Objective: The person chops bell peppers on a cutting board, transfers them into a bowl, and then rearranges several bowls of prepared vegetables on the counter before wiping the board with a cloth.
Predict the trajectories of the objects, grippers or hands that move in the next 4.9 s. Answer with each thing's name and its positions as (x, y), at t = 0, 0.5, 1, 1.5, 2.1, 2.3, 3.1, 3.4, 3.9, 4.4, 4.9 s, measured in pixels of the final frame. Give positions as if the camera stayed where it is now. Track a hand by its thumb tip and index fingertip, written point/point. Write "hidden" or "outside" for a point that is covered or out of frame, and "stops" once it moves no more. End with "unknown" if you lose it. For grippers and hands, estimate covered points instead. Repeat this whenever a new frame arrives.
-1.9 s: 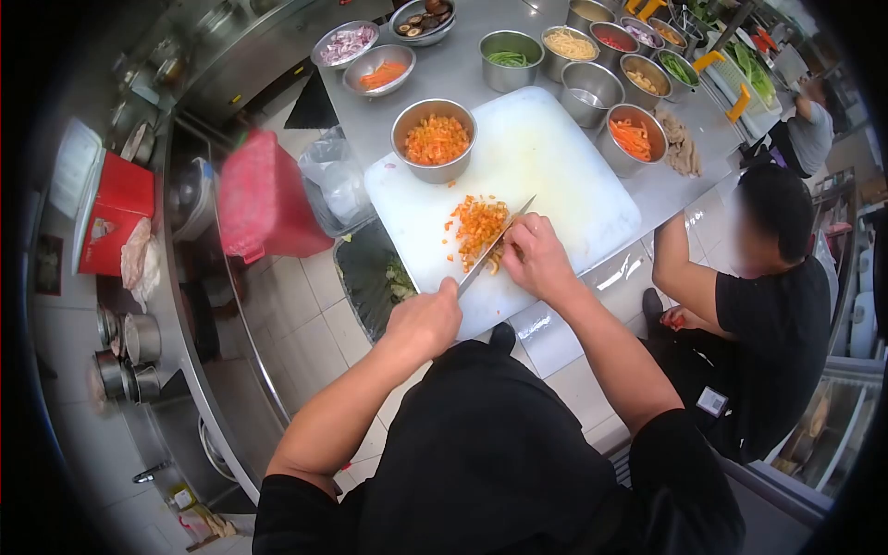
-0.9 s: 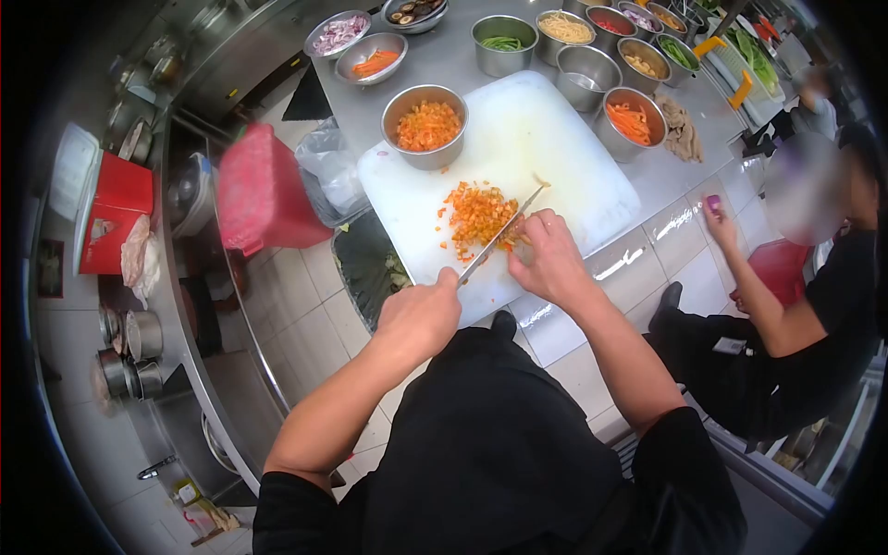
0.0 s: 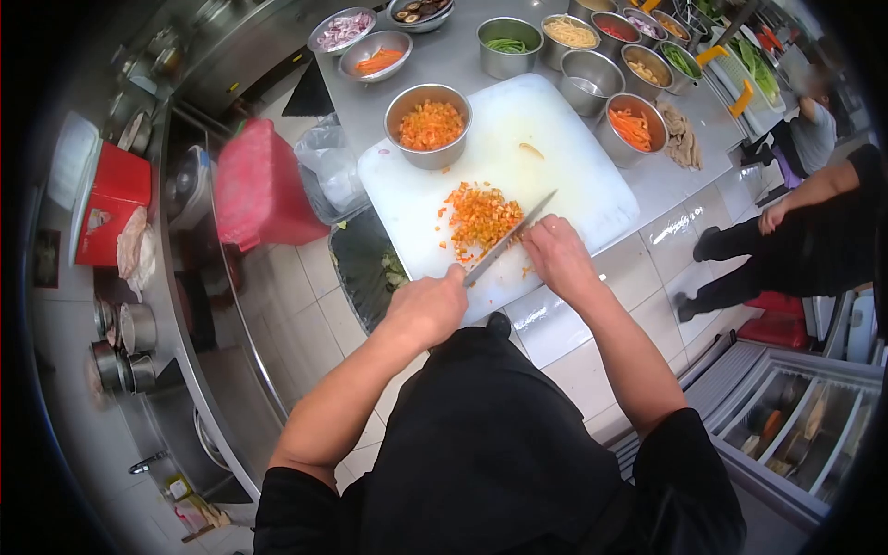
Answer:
yellow-handled chef's knife: (490, 257) (447, 238) (474, 251) (480, 255) (480, 245) (462, 242) (377, 218) (414, 234) (395, 266) (464, 281) (381, 250)
pile of diced orange bell pepper: (481, 216) (481, 216) (481, 216) (481, 216) (481, 216) (481, 216) (473, 217) (470, 228) (460, 233) (514, 211) (421, 114)
left hand: (457, 291)/(448, 286) (422, 283)/(411, 277) (436, 298)/(429, 292) (434, 298)/(431, 293) (439, 278)/(433, 273) (424, 283)/(415, 257) (345, 260)/(349, 236) (366, 282)/(374, 258) (369, 285)/(377, 290) (449, 302)/(445, 310) (370, 263)/(386, 268)
right hand: (531, 248)/(529, 240) (532, 216)/(523, 196) (517, 241)/(521, 230) (527, 248)/(531, 244) (521, 250)/(521, 236) (504, 261)/(519, 225) (474, 227)/(506, 160) (447, 278)/(487, 196) (429, 260)/(463, 195) (504, 201)/(507, 193) (400, 110)/(405, 101)

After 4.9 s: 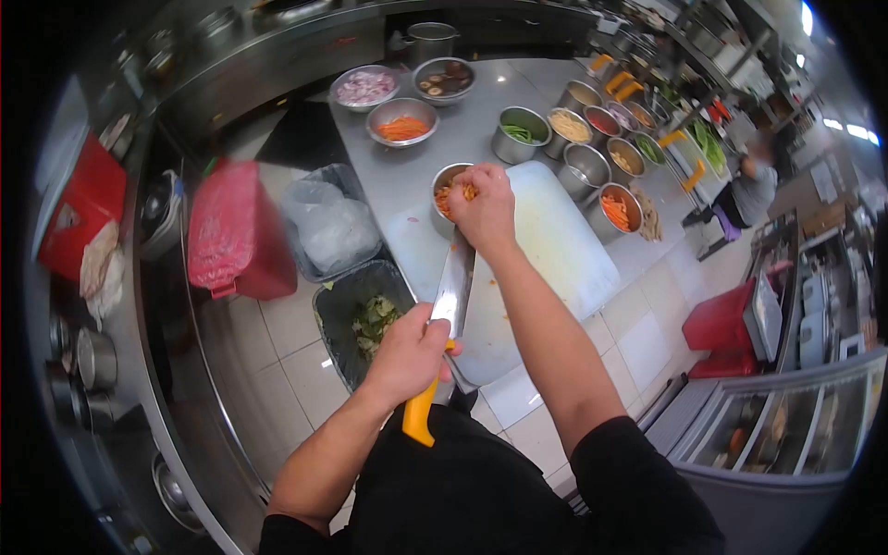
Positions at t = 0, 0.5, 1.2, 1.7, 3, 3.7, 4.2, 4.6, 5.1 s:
yellow-handled chef's knife: (450, 312) (417, 370) (393, 310) (414, 288) (461, 365) (413, 282) (391, 334) (420, 352) (451, 366)
left hand: (443, 323)/(449, 328) (398, 404)/(399, 405) (385, 366)/(378, 335) (392, 334)/(395, 304) (448, 375)/(441, 387) (408, 287)/(409, 298) (368, 366)/(366, 374) (401, 368)/(395, 378) (431, 379)/(424, 387)
right hand: (456, 185)/(460, 178) (455, 202)/(459, 207) (483, 253)/(481, 252) (520, 275)/(514, 272) (507, 326)/(510, 309) (456, 264)/(444, 217) (485, 206)/(486, 173) (531, 322)/(542, 296) (525, 310)/(525, 309)

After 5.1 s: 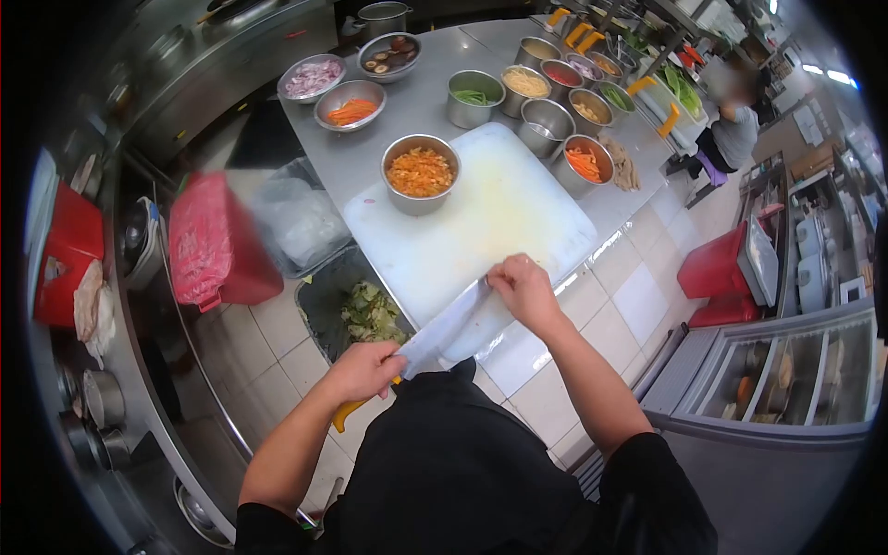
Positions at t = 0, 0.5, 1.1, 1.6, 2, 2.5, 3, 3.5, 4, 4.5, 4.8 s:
yellow-handled chef's knife: (427, 344) (387, 315) (462, 256) stops
steel cup of diced orange pepper: (420, 173) (420, 173) (417, 172) (431, 144) (512, 27) (511, 57) stops
shallow steel bowl of pepper strips: (350, 107) (350, 107) (350, 107) (350, 107) (350, 107) (350, 107) (336, 127) (570, 114) (587, 123) (565, 130) (582, 153)
steel cup of red pepper strips: (584, 164) (584, 164) (584, 164) (584, 164) (584, 164) (584, 164) (584, 164) (584, 164) (584, 164) (584, 164) (624, 152)
left hand: (404, 361)/(400, 370) (349, 359)/(356, 348) (428, 222)/(414, 196) (443, 179)/(426, 176) (530, 45)/(511, 39) (514, 58)/(495, 55) (355, 145)/(339, 150) (561, 140)/(560, 115) (577, 149)/(579, 123) (561, 160)/(555, 134) (577, 181)/(573, 154)
right hand: (494, 277)/(494, 277) (425, 157)/(420, 147) (617, 171)/(614, 168) (656, 157)/(654, 160) (649, 118)/(647, 121) (655, 117)/(652, 119) (644, 127)/(642, 128) (624, 117)/(614, 99) (591, 139)/(581, 121) (618, 126)/(618, 127) (602, 164)/(603, 172)

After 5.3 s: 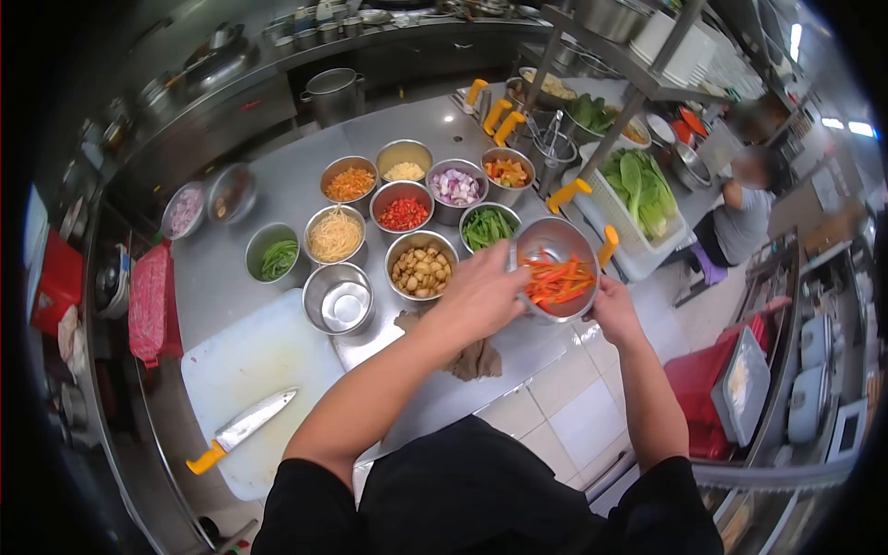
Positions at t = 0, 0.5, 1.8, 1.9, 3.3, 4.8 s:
shallow steel bowl of pepper strips: (554, 269) (556, 206) stops
steel cup of red pepper strips: (569, 305) (540, 242) (540, 242) (540, 242) hidden hidden
steel cup of golden fried chunks: (422, 269) (425, 263) (411, 310) (411, 308) (388, 268) (378, 299)
steel cup of pale shredded ginger: (336, 236) (336, 236) (337, 235) (334, 231) (442, 270) (442, 270)
empty steel cup: (339, 298) (339, 298) (339, 298) (339, 298) (339, 298) (318, 255)
left hand: (517, 307)/(522, 277) (448, 282)/(440, 258) (325, 263)/(316, 256) (324, 259)/(315, 253) (411, 318)/(396, 296) (328, 285)/(315, 278)
right hand: (583, 286)/(577, 289) (565, 278)/(562, 282) (442, 337)/(438, 315) (440, 336)/(437, 313) (503, 299)/(504, 255) (386, 277)/(380, 263)

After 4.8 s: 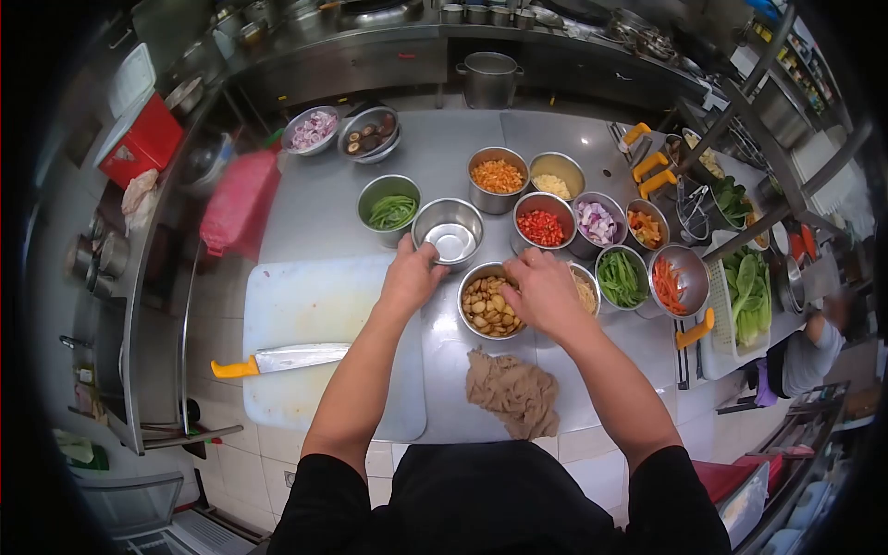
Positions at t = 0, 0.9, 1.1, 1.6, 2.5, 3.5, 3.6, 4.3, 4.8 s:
steel cup of diced orange pepper: (497, 178) (481, 212) (478, 242) (482, 249) (482, 249) (482, 249) (482, 249) (495, 195) (495, 195)
steel cup of golden fried chunks: (493, 302) (495, 310) (497, 314) (497, 320) stops
empty steel cup: (447, 233) (328, 282) stops
steel cup of thin green strips: (390, 208) (390, 208) (390, 208) (390, 208) (413, 208) stops
left hand: (444, 265)/(433, 253) (445, 335)/(422, 306) (471, 323)/(455, 296) (482, 293)/(461, 258) (413, 236)/(397, 232) (447, 279)/(450, 257) (455, 284)/(460, 266) (461, 224)/(455, 202) (419, 226)/(406, 221)
right hand: (510, 285)/(509, 270) (482, 239)/(482, 239) (480, 255)/(485, 257) (549, 200)/(556, 189) (516, 270)/(512, 269) (545, 255)/(548, 253) (542, 263)/(548, 259) (543, 263)/(545, 254) (531, 274)/(534, 267)

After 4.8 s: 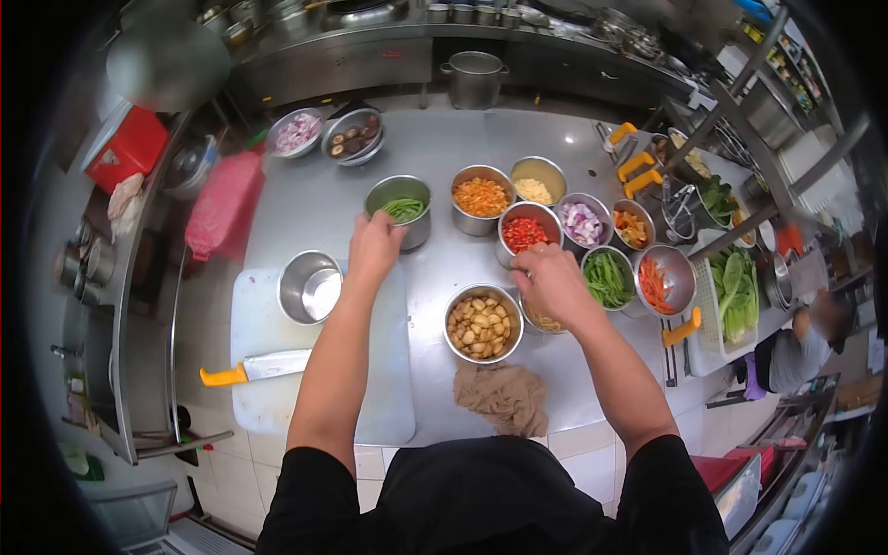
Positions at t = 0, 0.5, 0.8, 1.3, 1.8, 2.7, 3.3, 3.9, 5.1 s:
steel cup of golden fried chunks: (483, 325) (482, 325) (479, 324) (479, 316) (473, 317) (602, 158) (604, 143) stops
steel cup of thin green strips: (400, 210) (402, 212) (402, 212) (402, 212) (402, 212) (402, 212) (402, 212) (402, 212) (460, 255)
steel cup of dried dark red chilies: hidden hidden hidden hidden hidden hidden (763, 107) (563, 198) (479, 322)
left hand: (403, 229)/(390, 225) (458, 319)/(441, 298) (454, 318)/(447, 308) (452, 302)/(448, 297) (443, 306)/(438, 300) (423, 399)/(410, 391) (451, 372)/(438, 363) (425, 382)/(419, 367) (439, 269)/(426, 254)
right hand: (516, 277)/(520, 270) (611, 280)/(616, 274) (562, 338)/(570, 330) (553, 338)/(585, 304) (548, 346)/(575, 306) (598, 169)/(602, 169) (763, 102)/(788, 94) (616, 250)/(621, 235) (544, 251)/(555, 230)

